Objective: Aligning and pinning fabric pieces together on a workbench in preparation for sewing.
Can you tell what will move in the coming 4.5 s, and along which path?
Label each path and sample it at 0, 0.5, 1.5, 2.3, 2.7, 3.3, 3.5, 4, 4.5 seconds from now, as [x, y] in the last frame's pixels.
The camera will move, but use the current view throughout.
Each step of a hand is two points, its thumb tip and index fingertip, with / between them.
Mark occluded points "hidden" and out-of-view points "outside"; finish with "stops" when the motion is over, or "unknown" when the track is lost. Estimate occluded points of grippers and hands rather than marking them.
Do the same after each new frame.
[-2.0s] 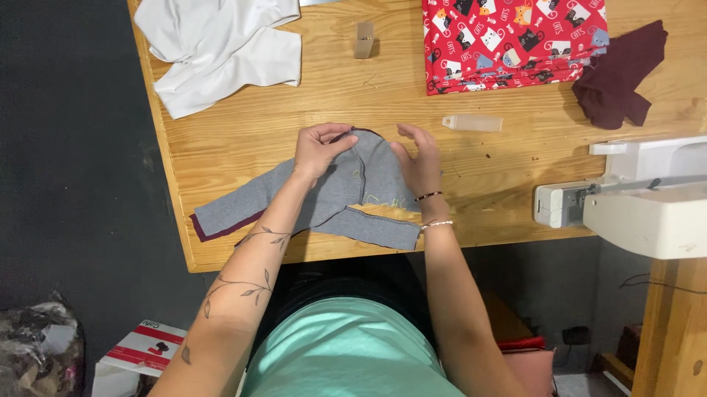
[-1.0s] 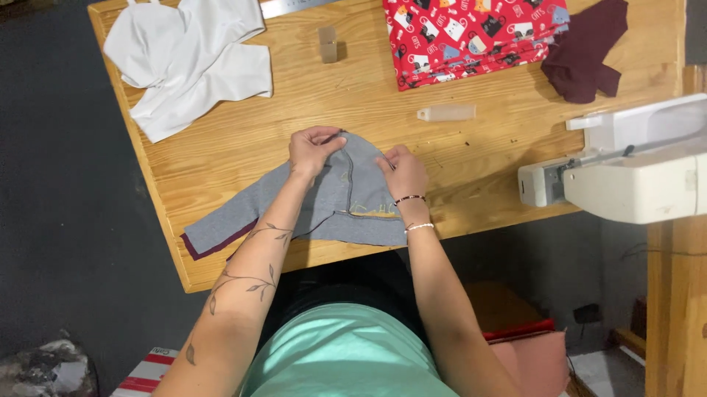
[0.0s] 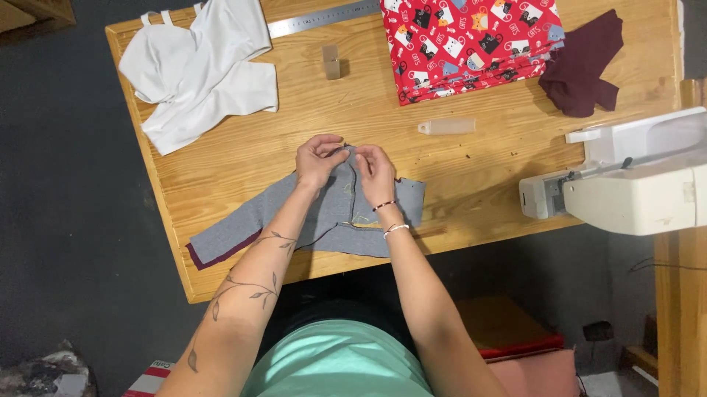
right hand: [359, 154]/[357, 150] [358, 155]/[372, 154] [352, 150]/[370, 153] [356, 151]/[368, 153] [357, 151]/[369, 151] [357, 151]/[371, 151] [355, 152]/[374, 150] [356, 152]/[366, 149] [387, 168]/[399, 152]

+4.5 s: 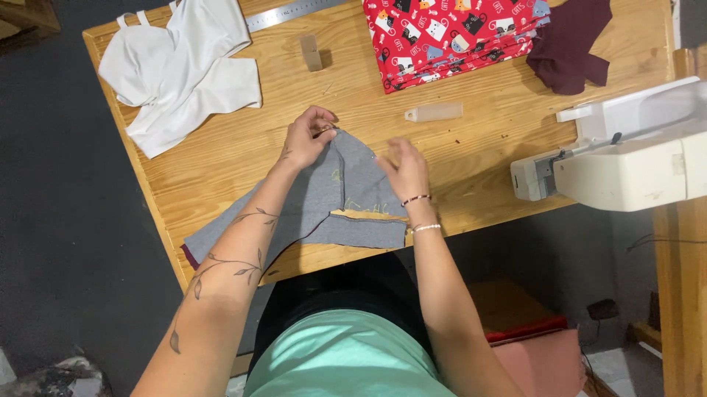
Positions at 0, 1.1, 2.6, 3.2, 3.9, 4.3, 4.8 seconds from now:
gray fabric piece with maroon underlayer: [318, 196] [305, 199] [308, 194] [283, 205] [274, 214] [273, 213] [279, 206]
left hand: [334, 134]/[332, 118] [268, 189]/[258, 180] [193, 263]/[186, 263] [186, 263]/[185, 262] [187, 273]/[188, 274] [178, 264]/[172, 264] [182, 258]/[176, 258]
right hand: [376, 159]/[387, 141] [331, 137]/[332, 115] [262, 213]/[260, 210] [245, 228]/[245, 226] [237, 238]/[237, 236] [222, 238]/[221, 232] [225, 229]/[222, 224]

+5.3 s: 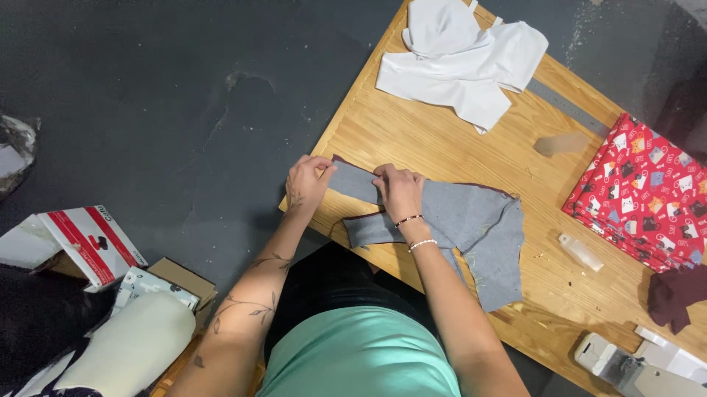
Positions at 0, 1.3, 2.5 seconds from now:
gray fabric piece with maroon underlayer: [445, 214] [440, 225] [430, 216]
right hand: [375, 182]/[378, 175] [518, 237]/[522, 238] [440, 184]/[439, 180]

